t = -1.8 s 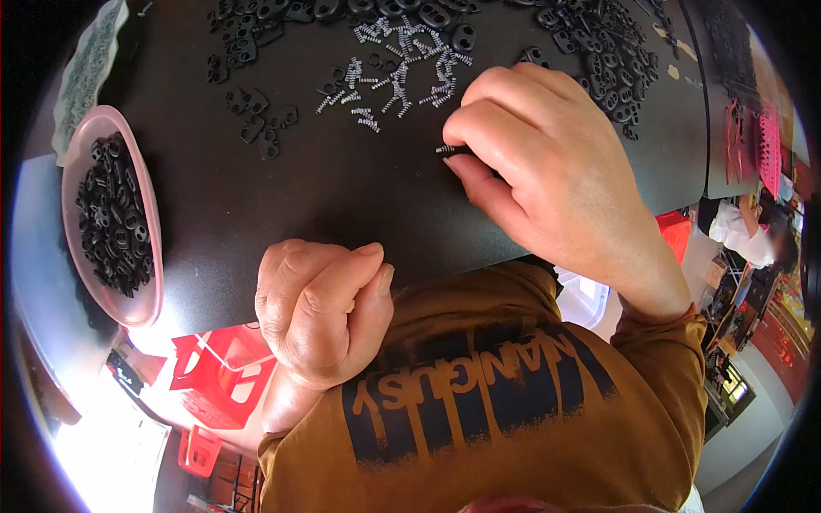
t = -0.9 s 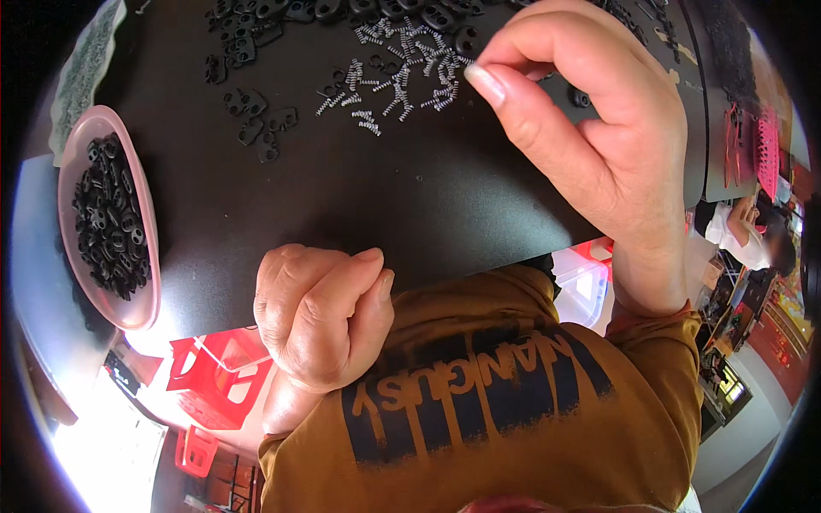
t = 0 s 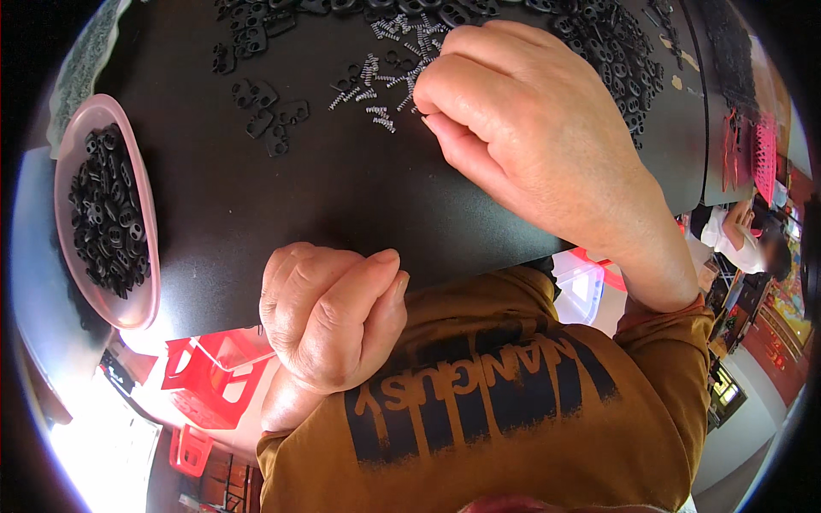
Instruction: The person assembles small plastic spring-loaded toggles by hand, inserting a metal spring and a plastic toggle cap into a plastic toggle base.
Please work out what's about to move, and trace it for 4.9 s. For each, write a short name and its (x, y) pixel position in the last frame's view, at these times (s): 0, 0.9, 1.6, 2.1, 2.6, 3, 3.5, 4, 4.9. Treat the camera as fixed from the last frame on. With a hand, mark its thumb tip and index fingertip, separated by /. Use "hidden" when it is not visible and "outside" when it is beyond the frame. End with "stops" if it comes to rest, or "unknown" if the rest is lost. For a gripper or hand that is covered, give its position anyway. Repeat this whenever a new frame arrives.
small metal spring: (417, 110) (411, 114) (444, 166) (471, 214) hidden hidden hidden hidden (458, 225)
left hand: (388, 263)/(385, 258) (386, 262)/(382, 255) (443, 208)/(466, 197) (438, 211)/(450, 207) (419, 247)/(416, 185) (437, 243)/(435, 191) (430, 245)/(429, 200) (416, 231)/(434, 205) (433, 259)/(424, 234)
right hand: (440, 117)/(443, 108) (441, 108)/(443, 109) (489, 210)/(483, 202) (489, 229)/(466, 222) (489, 219)/(470, 219) (482, 233)/(465, 223) (475, 237)/(464, 224) (469, 225)/(462, 220) (469, 238)/(464, 217)

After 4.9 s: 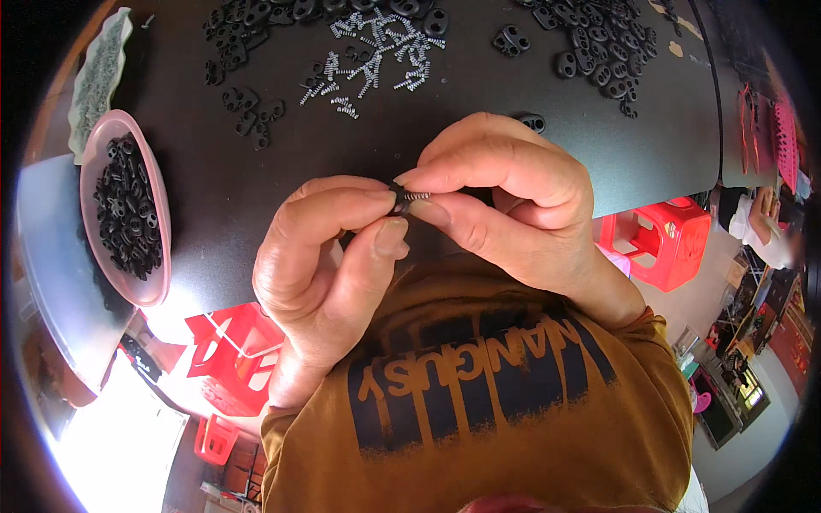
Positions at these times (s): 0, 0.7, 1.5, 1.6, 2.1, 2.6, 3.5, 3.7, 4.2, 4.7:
small metal spring: (416, 196) (400, 203) (381, 210) (385, 210) (448, 201) (388, 189) (415, 193) (418, 196) hidden hidden
black plastic toggle cap: (398, 199) (396, 200) (361, 209) (365, 209) (424, 200) (379, 199) (400, 203) (404, 204) (406, 203) (421, 208)
black oval toggle base: (529, 123) (529, 123) (520, 127) (522, 126) (479, 171) (459, 187) (424, 165) (420, 170) (420, 188) (425, 186)
left hand: (396, 231)/(378, 205) (394, 227)/(378, 181) (370, 221)/(350, 190) (375, 221)/(355, 189) (426, 221)/(408, 163) (379, 218)/(359, 183) (400, 221)/(375, 193) (405, 219)/(380, 190) (409, 224)/(383, 188) (412, 223)/(387, 141)
right hand: (431, 210)/(416, 187) (429, 210)/(425, 194) (533, 150)/(537, 122) (535, 144)/(546, 121) (478, 213)/(455, 158) (482, 195)/(460, 149) (473, 155)/(435, 140) (469, 167)/(437, 144) (457, 202)/(442, 171) (448, 224)/(419, 162)

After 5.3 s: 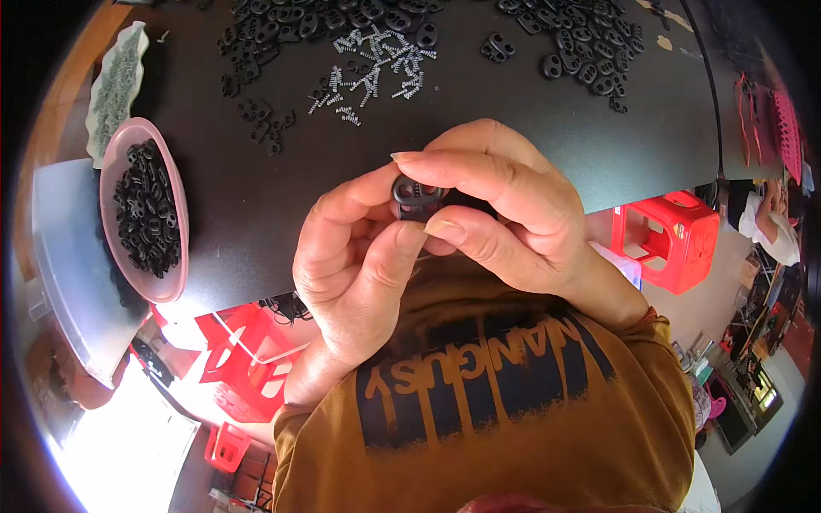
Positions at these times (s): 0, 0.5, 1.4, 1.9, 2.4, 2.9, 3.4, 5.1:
black oval toggle base: (418, 192) (419, 213) hidden hidden hidden hidden hidden hidden
black oval toggle base: (427, 36) (427, 36) (427, 36) (427, 36) (447, 28) stops
black oval toggle base: (500, 45) (500, 45) (500, 45) (500, 45) (500, 45) (506, 54) (515, 163) (486, 28)
left hand: (404, 231)/(385, 166) (420, 243)/(391, 195) (181, 238)/(212, 174) (392, 50)/(392, 39) (439, 39)/(432, 17) (486, 57)/(492, 39) (489, 191)/(495, 154) (393, 216)/(409, 194)
right hand: (432, 232)/(405, 170) (430, 242)/(412, 189) (407, 247)/(385, 229) (425, 272)/(412, 243) (426, 281)/(412, 253) (429, 275)/(414, 251) (522, 187)/(511, 153) (452, 116)/(454, 107)

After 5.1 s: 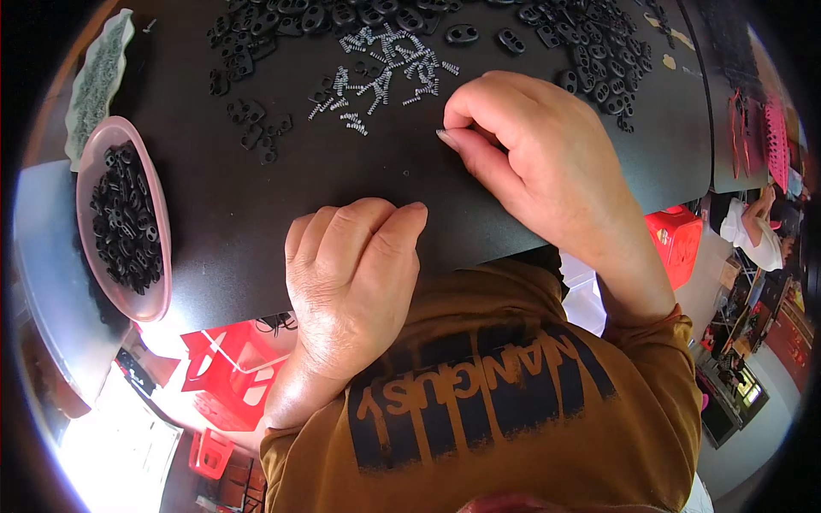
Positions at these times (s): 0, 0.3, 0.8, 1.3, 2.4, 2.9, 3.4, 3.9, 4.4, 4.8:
small metal spring: hidden (451, 109) hidden hidden (466, 94) stops
small metal spring: (410, 101) (410, 101) (410, 101) hidden (401, 199) (402, 202) (403, 206) (406, 201) (409, 197) (392, 202)
left hand: (396, 233)/(417, 212) (396, 236)/(418, 211) (399, 235)/(418, 211) (388, 231)/(401, 215) (378, 224)/(359, 192) (386, 223)/(368, 197) (386, 228)/(370, 198) (387, 220)/(377, 194) (381, 217)/(367, 182) (378, 223)/(373, 193)
right hand: (466, 130)/(470, 121) (472, 118)/(483, 106) (439, 113)/(433, 95) (442, 111)/(439, 100) (433, 211)/(417, 175) (433, 204)/(419, 187) (436, 216)/(424, 187) (433, 204)/(420, 180) (424, 229)/(414, 170) (410, 216)/(419, 204)

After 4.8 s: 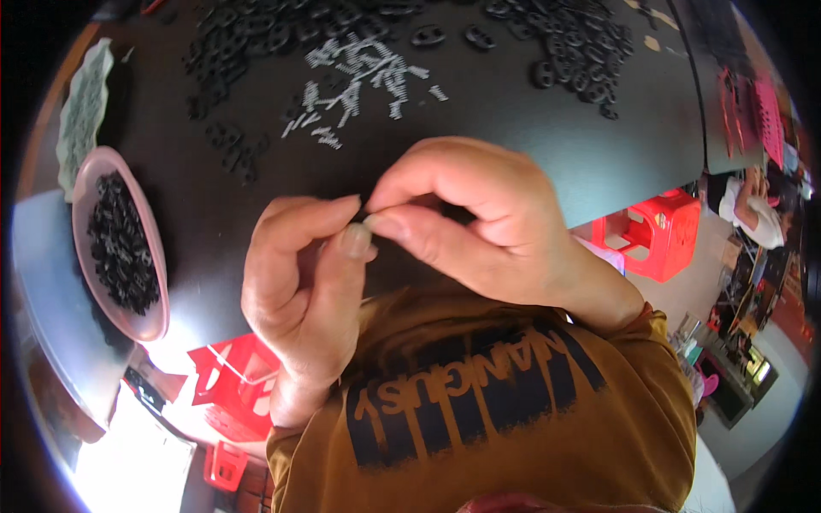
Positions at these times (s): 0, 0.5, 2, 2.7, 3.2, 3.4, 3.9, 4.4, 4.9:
black plastic toggle cap: (361, 215) (342, 221) (415, 217) (410, 228) (418, 223) (424, 223) (430, 218) (440, 222) (446, 229)
small metal spring: (370, 212) (356, 217) (438, 214) (428, 223) (438, 220) (441, 221) hidden hidden hidden
black oval toggle base: (544, 74) (544, 74) (479, 187) (476, 211) (471, 204) (469, 207) (456, 218) (455, 204) (455, 210)
left hand: (358, 233)/(347, 206) (335, 232)/(323, 210) (404, 235)/(390, 191) (394, 234)/(386, 200) (404, 229)/(396, 194) (412, 228)/(398, 193) (419, 234)/(406, 200) (420, 245)/(413, 189) (433, 249)/(391, 167)
right hand: (386, 226)/(394, 213) (518, 127)/(525, 103) (515, 184)/(457, 141) (492, 239)/(479, 197) (484, 247)/(489, 190) (479, 245)/(475, 185) (478, 234)/(455, 198) (474, 232)/(442, 177) (476, 243)/(446, 182)

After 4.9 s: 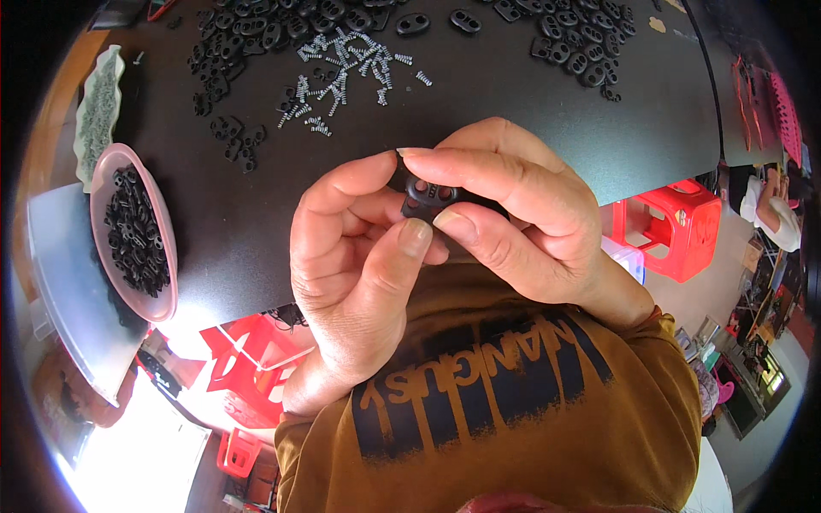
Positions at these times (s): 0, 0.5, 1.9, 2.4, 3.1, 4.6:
black oval toggle base: (432, 191) (431, 200) (430, 211) (426, 205) (455, 201) hidden
left hand: (413, 231)/(369, 151) (414, 238)/(384, 162) (419, 243)/(397, 187) (410, 239)/(392, 179) (450, 227)/(436, 178) (257, 207)/(249, 183)
right hand: (454, 225)/(416, 163) (454, 233)/(410, 172) (435, 232)/(407, 179) (438, 228)/(414, 165) (471, 212)/(446, 172) (399, 250)/(380, 235)

